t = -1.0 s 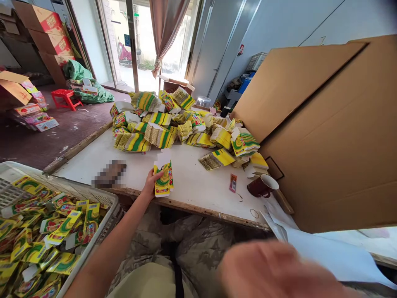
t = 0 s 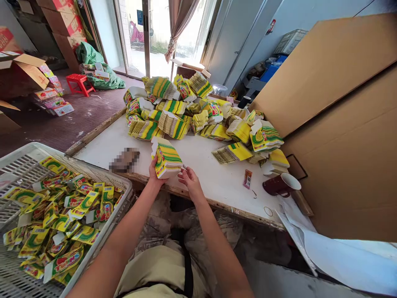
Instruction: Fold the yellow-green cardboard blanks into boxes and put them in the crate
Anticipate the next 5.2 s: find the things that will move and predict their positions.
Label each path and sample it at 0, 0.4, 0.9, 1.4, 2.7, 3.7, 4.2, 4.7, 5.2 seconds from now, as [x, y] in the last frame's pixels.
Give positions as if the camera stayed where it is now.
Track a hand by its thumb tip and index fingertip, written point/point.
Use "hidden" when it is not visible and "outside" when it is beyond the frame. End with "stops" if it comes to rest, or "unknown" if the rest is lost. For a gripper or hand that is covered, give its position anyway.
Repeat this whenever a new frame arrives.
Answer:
stack of yellow-green cardboard blanks: [167, 158] [168, 158] [169, 158] [170, 159] [169, 158] [188, 165] stops
white cigarette: [184, 167] [183, 169] [184, 170] [194, 177] hidden [208, 187] [198, 171] [197, 171] [195, 170]
left hand: [158, 154]/[166, 152] [160, 154]/[167, 152] [159, 156]/[167, 153] [161, 155]/[168, 153] [160, 152]/[168, 148] [183, 175]/[189, 154] stops
right hand: [183, 170]/[181, 166] [180, 168]/[180, 172] [183, 169]/[183, 174] [193, 179]/[188, 179] unknown

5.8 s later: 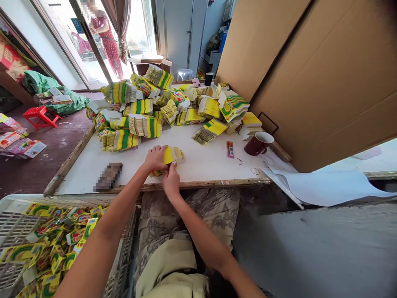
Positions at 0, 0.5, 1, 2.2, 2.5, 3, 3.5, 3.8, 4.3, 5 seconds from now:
white cigarette: [174, 164] [180, 163] [183, 169] [185, 170] [182, 167] [178, 160] [180, 162] stops
left hand: [168, 167]/[166, 147] [169, 168]/[167, 147] [175, 164]/[168, 150] [175, 165]/[168, 150] [175, 165]/[168, 150] [174, 161]/[165, 148] [173, 156]/[163, 147] [173, 157]/[167, 148] stops
right hand: [169, 171]/[169, 163] [177, 166]/[177, 163] [181, 169]/[180, 168] [185, 168]/[183, 171] [183, 166]/[182, 168] [178, 160]/[179, 162] [162, 162]/[162, 163] [156, 171]/[157, 173] [179, 165]/[179, 168] [181, 166]/[179, 165]

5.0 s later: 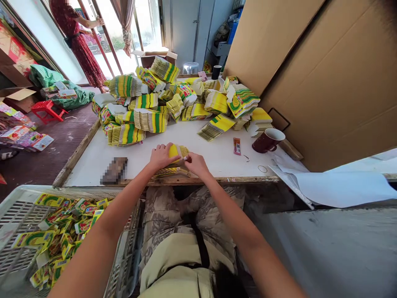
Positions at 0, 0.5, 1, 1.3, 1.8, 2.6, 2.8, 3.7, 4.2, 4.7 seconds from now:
right hand: [186, 162]/[184, 161] [183, 168]/[183, 168] [186, 163]/[182, 162] [186, 164]/[183, 167] [180, 158]/[180, 159] [181, 159]/[179, 162] [179, 160]/[178, 159] [183, 158]/[181, 160] [179, 157]/[180, 155] unknown

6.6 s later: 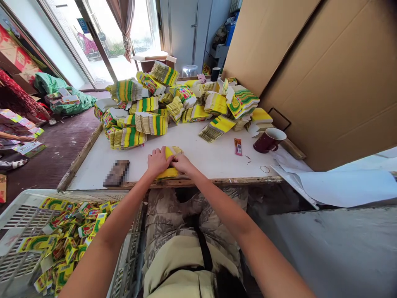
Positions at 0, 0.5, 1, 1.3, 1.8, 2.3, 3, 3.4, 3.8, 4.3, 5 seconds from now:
right hand: [170, 162]/[171, 165] [184, 167]/[184, 170] [185, 159]/[182, 158] [182, 159]/[181, 158] [175, 157]/[175, 161] [179, 158]/[178, 161] [185, 159]/[181, 156] [181, 157]/[180, 157] [178, 155]/[179, 156] [169, 160]/[170, 164] [182, 158]/[179, 157]

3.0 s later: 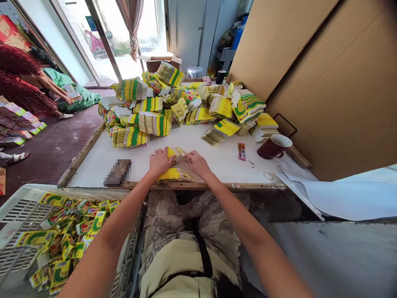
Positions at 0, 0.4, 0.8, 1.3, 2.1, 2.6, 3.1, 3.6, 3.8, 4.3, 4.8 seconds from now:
right hand: [187, 160]/[183, 156] [184, 158]/[183, 158] [180, 155]/[182, 157] [171, 160]/[172, 164] [185, 159]/[182, 157] [183, 157]/[182, 155] [172, 160]/[172, 164] [182, 167]/[182, 170] [184, 163]/[183, 165] [186, 159]/[184, 161] [174, 158]/[173, 162]

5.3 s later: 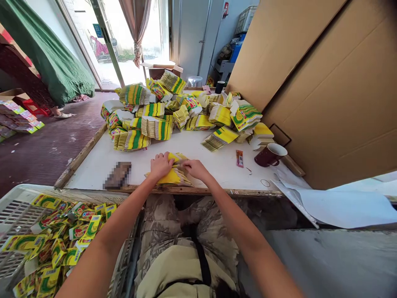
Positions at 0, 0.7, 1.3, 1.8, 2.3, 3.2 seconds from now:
right hand: [184, 167]/[180, 169] [187, 163]/[185, 166] [182, 158]/[182, 163] [175, 163]/[178, 168] [184, 166]/[180, 167] unknown

